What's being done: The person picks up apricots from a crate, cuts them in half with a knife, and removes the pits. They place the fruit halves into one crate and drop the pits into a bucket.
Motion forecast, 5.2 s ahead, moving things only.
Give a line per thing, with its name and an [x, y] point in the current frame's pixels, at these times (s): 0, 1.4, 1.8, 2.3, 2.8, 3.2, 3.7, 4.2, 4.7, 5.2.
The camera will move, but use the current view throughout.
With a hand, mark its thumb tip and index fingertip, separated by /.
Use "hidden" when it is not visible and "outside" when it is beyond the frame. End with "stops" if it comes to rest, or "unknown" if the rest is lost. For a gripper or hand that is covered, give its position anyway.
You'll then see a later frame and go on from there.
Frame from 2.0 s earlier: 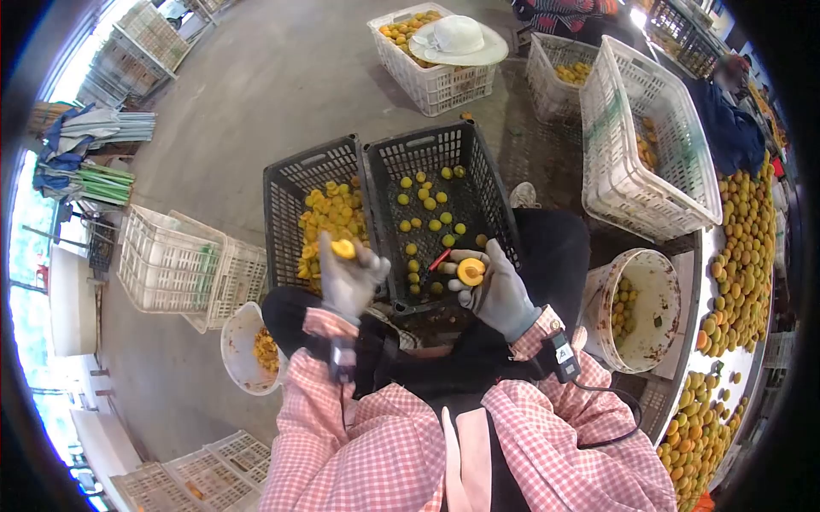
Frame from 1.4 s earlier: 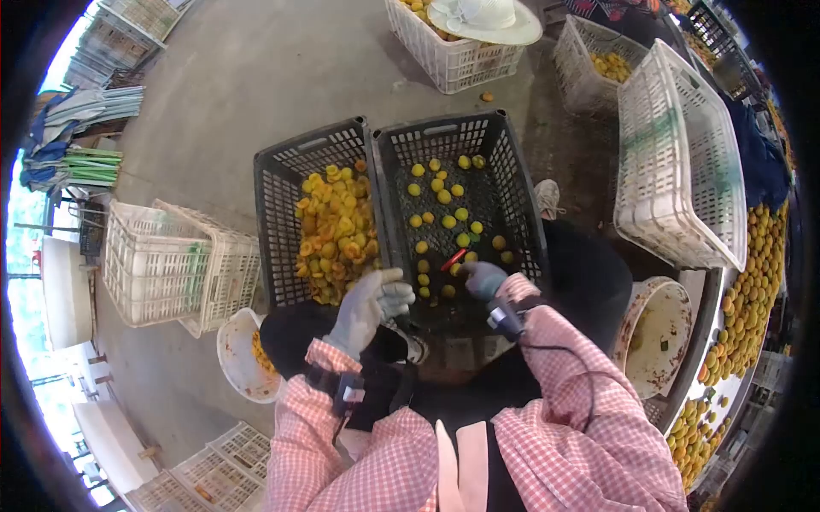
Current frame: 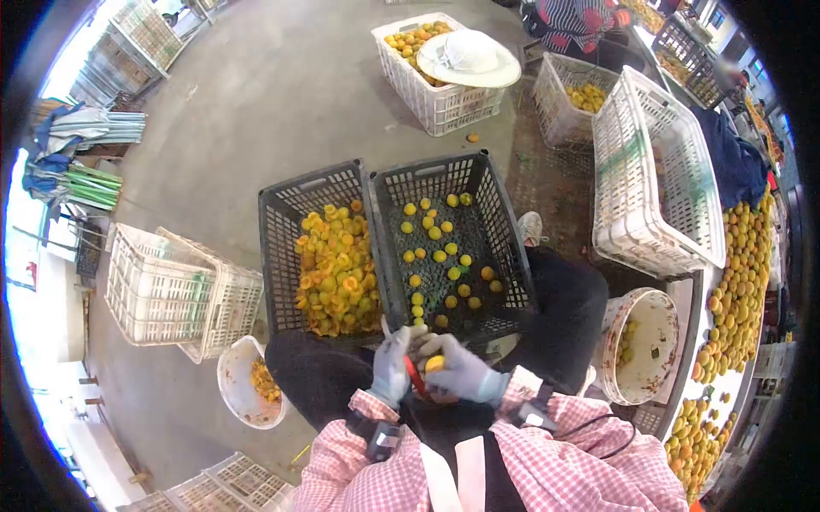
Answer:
curved knife with red handle: [405, 358] [378, 327] [376, 340] [363, 347] [373, 343] [380, 337] [431, 361] [397, 346] [400, 360] [366, 367]
apricot half with pit: [436, 365] [470, 417] [476, 413] [473, 419] [469, 411] [464, 418] [467, 436] [469, 456] [466, 449] [463, 441]
left hand: [404, 328]/[422, 328] [426, 374]/[457, 347] [431, 396]/[456, 382] [411, 402]/[438, 389] [417, 388]/[439, 375] [421, 386]/[444, 373] [494, 454]/[497, 436] [453, 465]/[477, 451] [475, 480]/[483, 455] [441, 489]/[458, 460]
right hand: [426, 371]/[428, 357] [464, 433]/[445, 410] [464, 430]/[454, 408] [464, 432]/[455, 412] [450, 421]/[450, 404] [452, 428]/[449, 410] [448, 447]/[439, 424] [458, 475]/[438, 454] [451, 456]/[436, 435] [448, 462]/[433, 440]

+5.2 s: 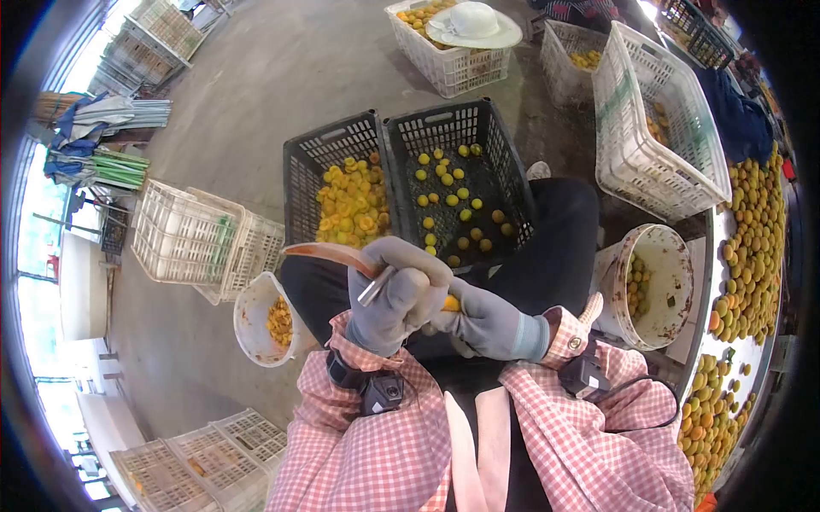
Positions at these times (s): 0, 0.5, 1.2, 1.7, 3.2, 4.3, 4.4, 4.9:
curved knife with red handle: [369, 269] [367, 259] [358, 220] [365, 205] [290, 262] [219, 315] [227, 292] [311, 179]
apricot half with pit: [450, 303] [444, 307] [440, 299] [451, 266] [443, 236] hidden hidden hidden
left hand: [403, 279]/[429, 269] [409, 270]/[432, 272] [381, 211]/[410, 219] [387, 188]/[418, 188] [289, 241]/[311, 256] [223, 314]/[243, 318] [227, 289]/[245, 297] [311, 173]/[321, 178]
right hand: [432, 322]/[421, 306] [429, 328]/[419, 298] [443, 289]/[423, 285] [463, 229]/[435, 252] [439, 209]/[428, 215] [256, 266]/[253, 262] [298, 251]/[293, 251] [480, 239]/[486, 239]

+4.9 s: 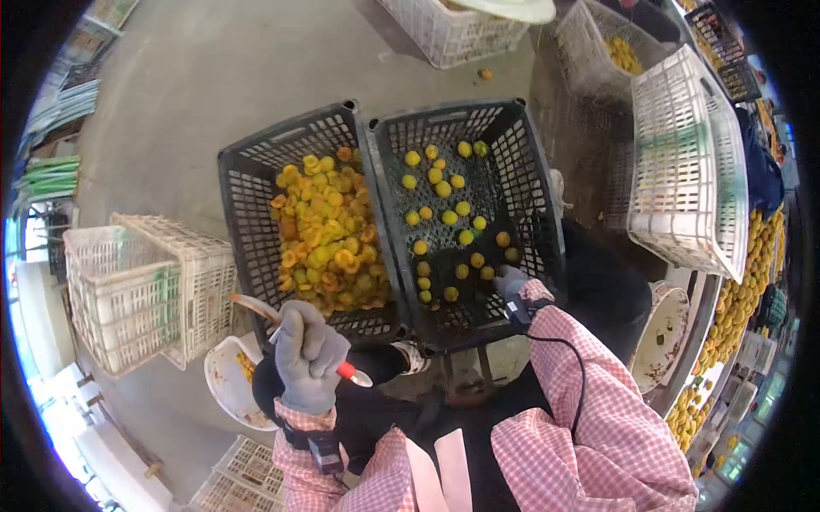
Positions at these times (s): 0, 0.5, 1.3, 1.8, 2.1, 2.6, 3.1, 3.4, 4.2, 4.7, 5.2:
curved knife with red handle: [292, 333] [324, 279] [325, 290] [338, 280] [335, 279] [333, 296] [333, 293] [334, 292] [341, 310] [421, 438] [490, 457]
handful of whole apricots: hidden hidden hidden hidden [487, 248] [480, 258] [472, 270] [468, 270] [498, 262] [634, 381] hidden
yellow-green apricot: hidden hidden hidden hidden hidden hidden hidden hidden [486, 269] [619, 376] [656, 379]
left hand: [286, 317]/[308, 327] [328, 273]/[341, 287] [330, 286]/[346, 301] [343, 275]/[358, 292] [346, 278]/[360, 295] [353, 299]/[364, 305] [355, 295]/[367, 306] [355, 287]/[369, 316] [368, 310]/[385, 317] [427, 421]/[438, 427] [507, 435]/[506, 442]
right hand: [490, 282]/[494, 276] [465, 248]/[459, 236] [489, 285]/[498, 278] [501, 252]/[507, 232] [485, 243]/[487, 242] [474, 279]/[478, 265] [474, 260]/[459, 260] [464, 276]/[462, 266] [514, 247]/[475, 241] [643, 383]/[641, 348] [667, 366]/[662, 350]

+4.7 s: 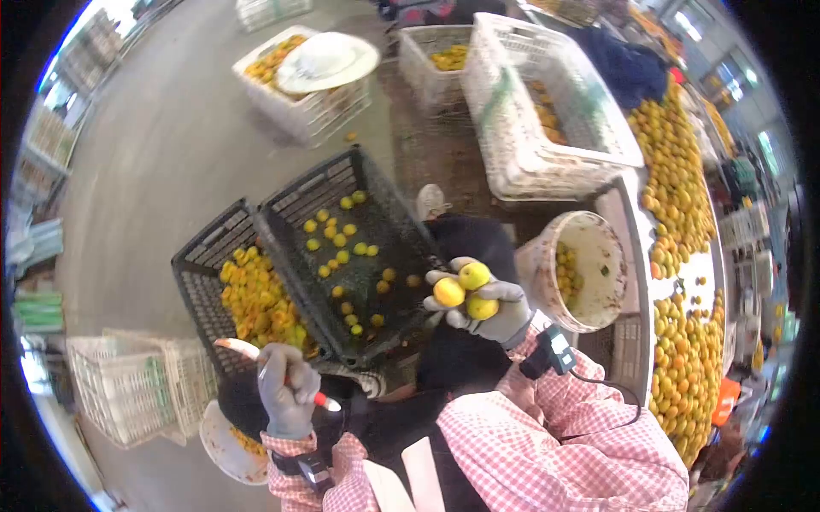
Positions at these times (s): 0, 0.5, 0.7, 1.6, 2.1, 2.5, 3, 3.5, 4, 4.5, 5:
curved knife with red handle: [275, 369] [324, 376] [358, 353] [405, 375] [376, 373] [391, 382] [387, 378] [389, 396] [378, 397] [356, 392] [380, 414]
yellow-green apricot: [448, 292] [576, 296] [563, 303] [457, 349] [429, 351] [421, 365] [423, 374] [422, 369] [419, 386] [399, 368] [405, 400]
left hand: [272, 351]/[288, 362] [329, 354]/[340, 365] [375, 341]/[373, 347] [413, 377]/[399, 363] [372, 384]/[362, 368] [382, 395]/[372, 376] [377, 391]/[361, 369] [414, 414]/[402, 395] [397, 408]/[371, 392] [377, 405]/[370, 389] [394, 419]/[384, 406]
right hand: [486, 289]/[460, 260] [576, 277]/[565, 267] [461, 346]/[444, 299] [466, 371]/[436, 332] [451, 339]/[412, 319] [434, 379]/[404, 339] [420, 389]/[401, 356] [420, 385]/[399, 358] [417, 404]/[395, 367] [399, 384]/[374, 350] [413, 419]/[380, 385]

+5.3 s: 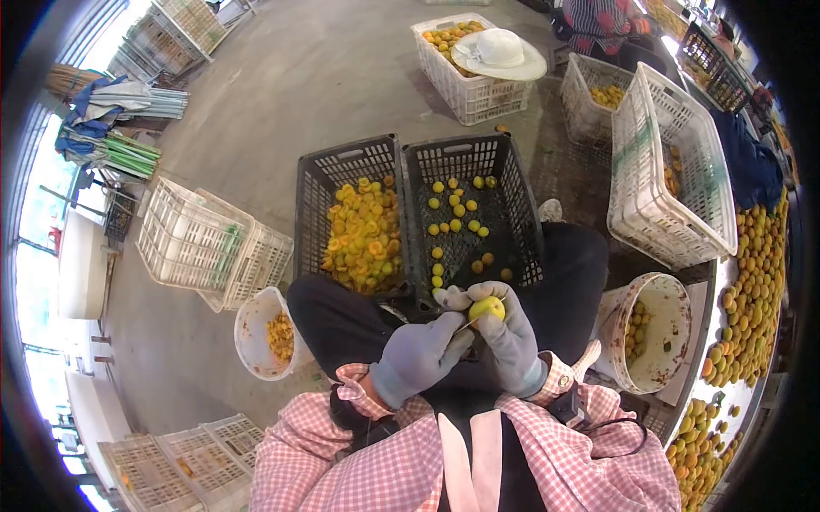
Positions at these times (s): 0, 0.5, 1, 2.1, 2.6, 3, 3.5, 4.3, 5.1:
curved knife with red handle: [459, 330] [463, 317] [446, 303] [469, 329] [479, 334] [471, 318] [470, 299] [474, 291] [487, 339]
yellow-green apricot: [487, 311] [493, 297] [506, 291] [501, 316] [507, 324] [501, 309] [503, 287] [496, 302] [488, 341]
left hand: [469, 339]/[464, 321] [474, 334]/[471, 301] [457, 320]/[455, 306] [476, 343]/[472, 320] [480, 347]/[478, 323] [481, 335]/[472, 308] [483, 318]/[474, 299] [493, 320]/[482, 280] [495, 354]/[498, 309]
right hand: [493, 320]/[475, 292] [489, 318]/[472, 277] [514, 304]/[501, 257] [491, 342]/[481, 298] [504, 351]/[486, 310] [499, 335]/[482, 291] [500, 300]/[488, 260] [506, 276]/[479, 286] [484, 297]/[461, 311]

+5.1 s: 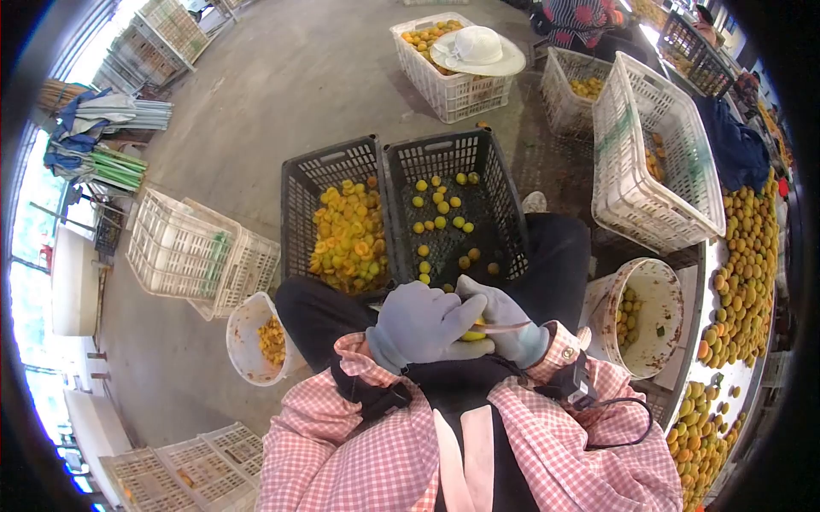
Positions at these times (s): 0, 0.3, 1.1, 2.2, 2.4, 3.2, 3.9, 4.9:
curved knife with red handle: [471, 328] [472, 296] [473, 289] [459, 253] [437, 234] hidden hidden hidden
yellow-green apricot: [473, 330] [466, 309] [473, 304] [477, 259] [485, 267] [487, 275] [477, 284] [459, 270]
left hand: [481, 343]/[481, 297] [487, 323]/[478, 284] [485, 328]/[473, 271] [485, 268]/[470, 233] [465, 248]/[438, 207] [505, 281]/[474, 268] [500, 297]/[470, 274] [446, 250]/[466, 267]
right hand: [467, 287]/[444, 302] [468, 283]/[450, 286] [466, 279]/[455, 283] [490, 229]/[469, 247] [495, 234]/[478, 263] [501, 238]/[484, 252] [485, 247]/[473, 267] [465, 249]/[462, 258]

